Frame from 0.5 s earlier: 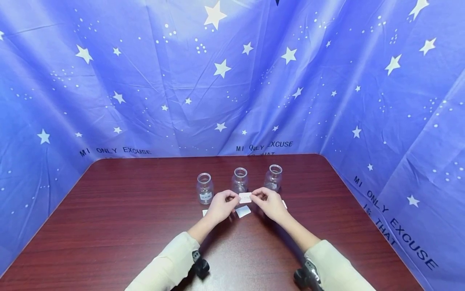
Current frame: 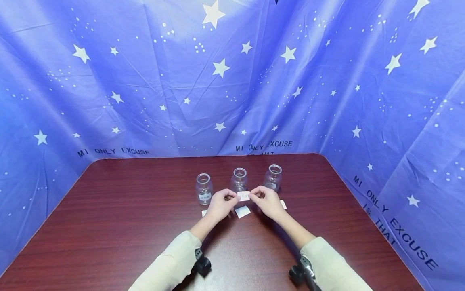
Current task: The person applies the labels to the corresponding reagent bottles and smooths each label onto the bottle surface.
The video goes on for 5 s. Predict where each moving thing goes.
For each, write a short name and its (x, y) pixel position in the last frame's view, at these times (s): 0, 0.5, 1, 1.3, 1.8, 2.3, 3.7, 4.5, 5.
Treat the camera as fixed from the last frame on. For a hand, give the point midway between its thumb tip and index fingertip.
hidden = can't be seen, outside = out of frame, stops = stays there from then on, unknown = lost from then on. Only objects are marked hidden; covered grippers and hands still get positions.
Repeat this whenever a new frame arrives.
left hand: (242, 199) (240, 196) (239, 195) (239, 195) (239, 194) (239, 195) (236, 188) stops
right hand: (253, 196) (252, 194) (251, 192) (251, 192) (250, 191) (250, 191) (249, 186) stops

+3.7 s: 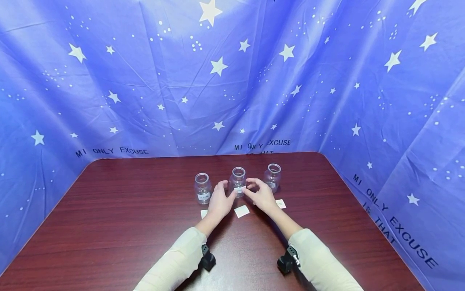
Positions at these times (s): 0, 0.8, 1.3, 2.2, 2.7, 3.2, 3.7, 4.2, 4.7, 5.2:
left hand: (235, 187) (236, 186) (235, 187) (236, 186) (235, 185) (234, 185) (234, 188) (236, 193) (252, 204) (267, 207)
right hand: (248, 186) (247, 185) (249, 185) (247, 184) (248, 184) (249, 184) (248, 187) (254, 189) (270, 196) (284, 199)

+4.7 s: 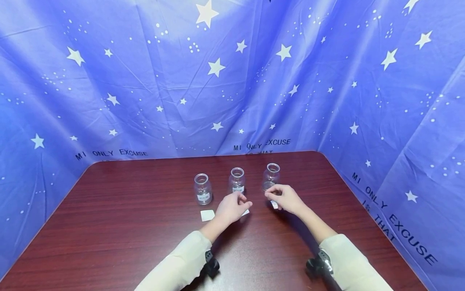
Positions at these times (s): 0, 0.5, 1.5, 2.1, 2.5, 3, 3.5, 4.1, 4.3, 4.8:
white label backing paper: hidden hidden (277, 204) (277, 205) (277, 205) (277, 205) (276, 201) (273, 200) (271, 199) (269, 199)
left hand: (252, 204) (266, 206) (276, 205) (277, 207) (277, 208) (276, 208) (274, 207) stops
right hand: (269, 196) (283, 198) (284, 205) (284, 206) (284, 206) (281, 207) (280, 205) (277, 202) stops

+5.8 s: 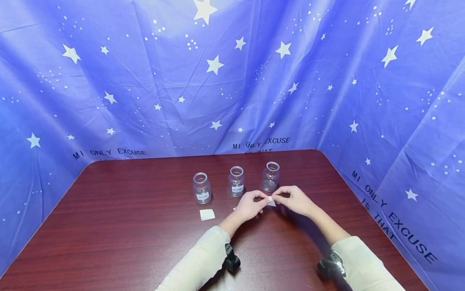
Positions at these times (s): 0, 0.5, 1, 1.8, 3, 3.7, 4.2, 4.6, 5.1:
white adhesive label: (271, 200) (272, 196) (275, 192) (281, 187) (276, 191) (270, 193) stops
left hand: (273, 202) (273, 202) (272, 204) (274, 210) (271, 211) (270, 195) (269, 190) stops
right hand: (276, 200) (280, 195) (285, 189) (292, 184) (285, 189) (279, 191) (275, 193) (272, 195) (276, 193)

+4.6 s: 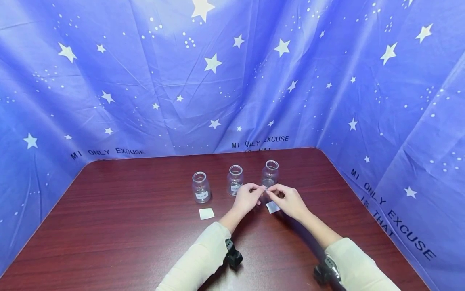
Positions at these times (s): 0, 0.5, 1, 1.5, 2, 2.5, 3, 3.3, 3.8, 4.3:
white adhesive label: (266, 190) (268, 188) (270, 189) (272, 188) (273, 185) stops
left hand: (268, 189) (266, 190) (269, 189) (270, 191) (271, 188) (271, 187) (270, 186) (270, 186) (269, 185) (266, 180)
right hand: (271, 194) (275, 192) (279, 189) (280, 190) (281, 186) (281, 184) (281, 183) (281, 183) (282, 184) (281, 179)

